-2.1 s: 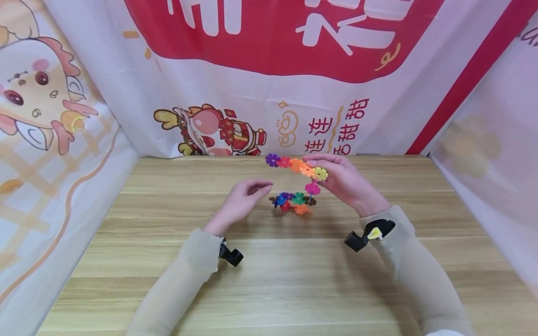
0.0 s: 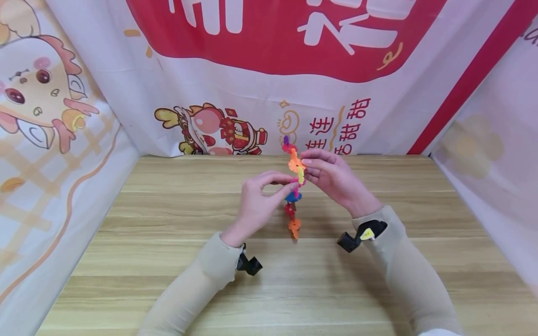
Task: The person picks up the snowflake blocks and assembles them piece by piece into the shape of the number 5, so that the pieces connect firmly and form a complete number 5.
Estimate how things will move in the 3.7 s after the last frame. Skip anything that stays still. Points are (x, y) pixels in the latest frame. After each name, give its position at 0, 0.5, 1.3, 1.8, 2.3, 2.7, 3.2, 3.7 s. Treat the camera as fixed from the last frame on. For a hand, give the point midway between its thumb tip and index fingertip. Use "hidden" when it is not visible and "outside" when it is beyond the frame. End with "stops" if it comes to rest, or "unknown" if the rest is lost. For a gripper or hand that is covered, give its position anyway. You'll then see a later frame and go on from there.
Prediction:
colorful snowflake block number 5: (293, 192) (288, 196) (281, 196) (280, 195) (285, 190) (289, 188) (289, 193) (289, 197)
left hand: (292, 182) (279, 178) (264, 167) (258, 162) (263, 154) (266, 153) (265, 161) (266, 166)
right hand: (299, 158) (298, 171) (292, 200) (293, 199) (298, 197) (302, 195) (302, 198) (302, 200)

